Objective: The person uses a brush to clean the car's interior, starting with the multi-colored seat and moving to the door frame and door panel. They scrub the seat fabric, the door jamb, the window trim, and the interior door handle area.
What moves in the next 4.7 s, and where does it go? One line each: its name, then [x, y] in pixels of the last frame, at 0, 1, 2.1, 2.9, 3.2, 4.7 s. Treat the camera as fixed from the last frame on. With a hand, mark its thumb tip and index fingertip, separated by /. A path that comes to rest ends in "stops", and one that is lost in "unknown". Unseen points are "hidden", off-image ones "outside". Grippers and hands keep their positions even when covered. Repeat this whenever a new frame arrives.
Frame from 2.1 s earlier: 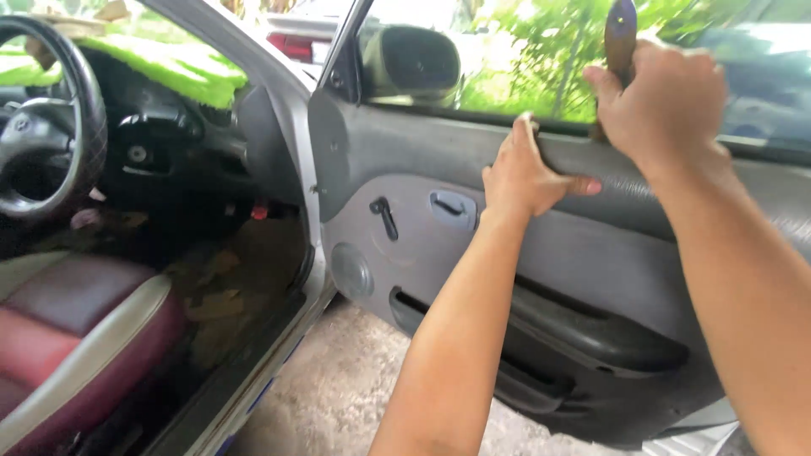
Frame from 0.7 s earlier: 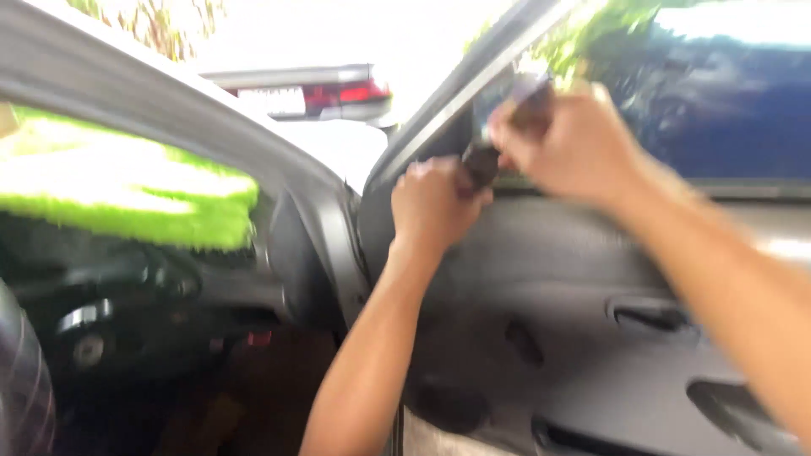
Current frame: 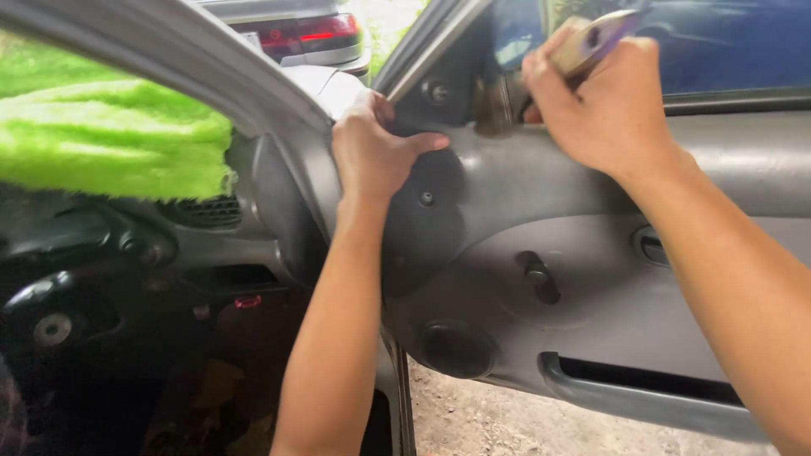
wooden paintbrush with purple tip: [547, 70] outside [333, 206] [362, 240] [350, 213] [374, 352]
left hand: [445, 136]/[389, 119] [454, 136]/[388, 112] [407, 224]/[379, 228] [400, 249]/[368, 234] [379, 252]/[343, 223] [351, 212]/[336, 204]
right hand: [538, 55]/[531, 75] [451, 29]/[456, 28] [342, 214]/[345, 209] [350, 256]/[356, 250] [349, 218]/[346, 215] [376, 360]/[374, 358]

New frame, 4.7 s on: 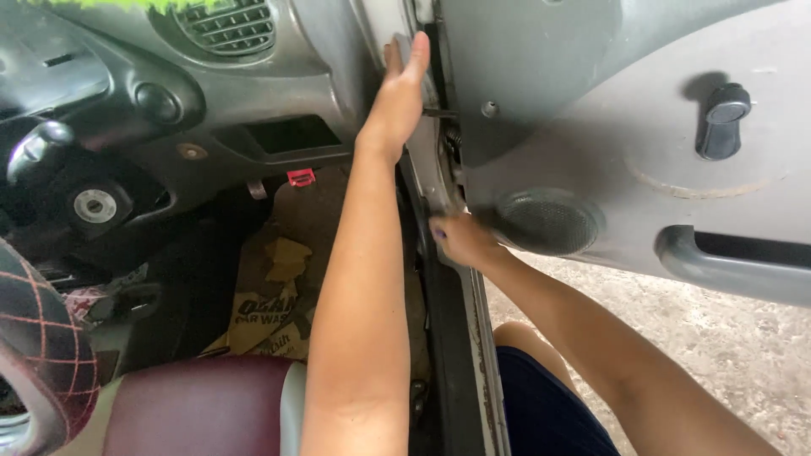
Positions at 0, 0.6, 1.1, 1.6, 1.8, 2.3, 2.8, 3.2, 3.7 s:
wooden paintbrush with purple tip: [438, 231] [464, 228] [795, 96] outside outside hidden hidden hidden hidden
left hand: [418, 35]/[390, 38] [430, 42]/[397, 44] [483, 27]/[440, 56] [474, 40]/[420, 70] outside outside unknown
right hand: [440, 239]/[438, 237] [454, 234]/[452, 229] [754, 129]/[744, 135] outside outside unknown

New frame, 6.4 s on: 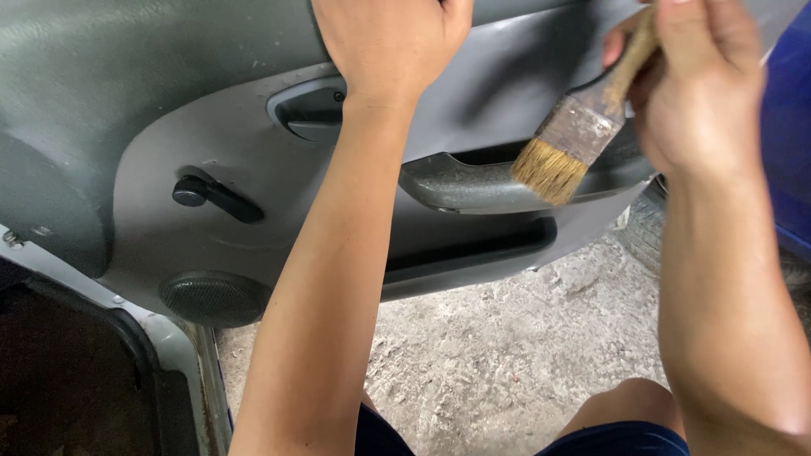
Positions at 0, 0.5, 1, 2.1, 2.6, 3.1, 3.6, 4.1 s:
wooden paintbrush with purple tip: [608, 95] [477, 287] [463, 276] [462, 303] [458, 287] [467, 291] [653, 305] [632, 291]
right hand: outside/[633, 18] [482, 314]/[491, 317] [465, 289]/[468, 298] [461, 305]/[470, 310] [455, 297]/[463, 303] [464, 303]/[475, 311] [657, 291]/[660, 302] [663, 296]/[683, 301]

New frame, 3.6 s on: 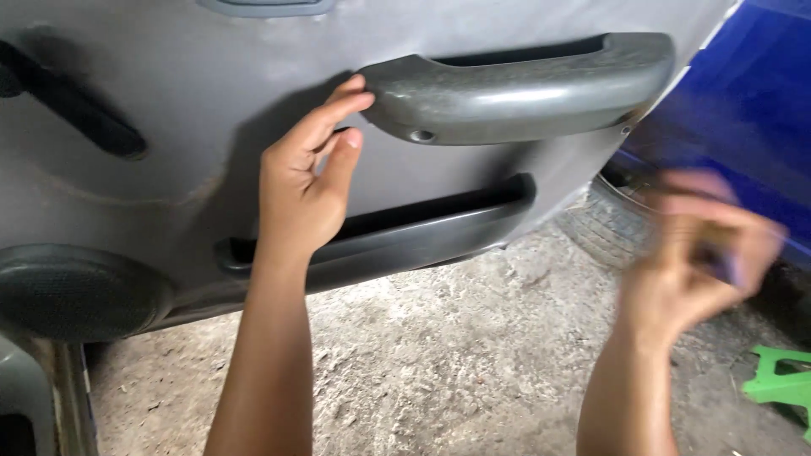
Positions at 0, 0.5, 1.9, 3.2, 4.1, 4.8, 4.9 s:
wooden paintbrush with purple tip: [691, 234] [652, 228] [320, 184] [396, 206] [396, 204] [378, 207] [373, 208]
left hand: [356, 135]/[367, 103] [354, 139]/[372, 113] [189, 234]/[209, 260] [343, 299]/[314, 265] [298, 277]/[291, 280] [304, 209]/[301, 189] [310, 207]/[307, 188]
right hand: [696, 214]/[699, 229] [694, 226]/[717, 231] [355, 157]/[369, 150] [381, 203]/[388, 193] [381, 209]/[390, 197] [364, 211]/[345, 192] [358, 213]/[333, 185]

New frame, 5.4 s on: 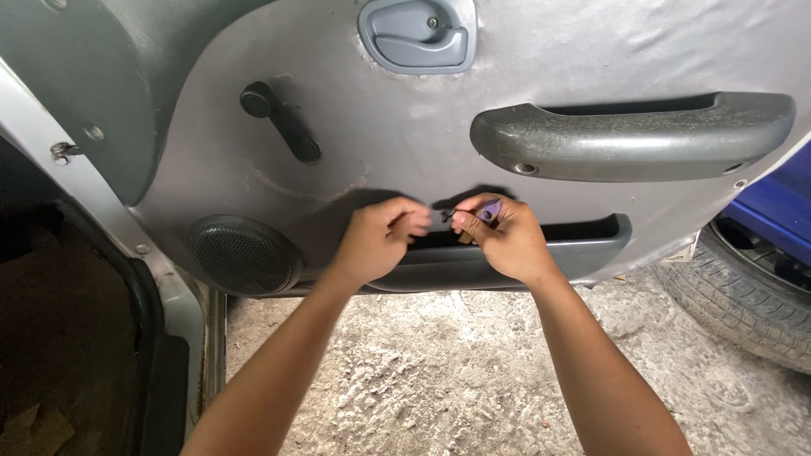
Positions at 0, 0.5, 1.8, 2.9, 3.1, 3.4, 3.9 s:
small dark metal clip: [446, 217] [454, 218] [454, 212] [458, 206] stops
left hand: [418, 219]/[430, 217] [423, 312]/[397, 273] [408, 227]/[417, 216] [442, 206]/[451, 200] [455, 202]/[450, 190] [448, 195]/[453, 192] [443, 179]/[447, 182]
right hand: [452, 213]/[453, 215] [461, 212]/[462, 213] [462, 207]/[460, 215] [469, 195]/[467, 215] [467, 197]/[467, 211] [465, 197]/[464, 212] [474, 191]/[470, 228]

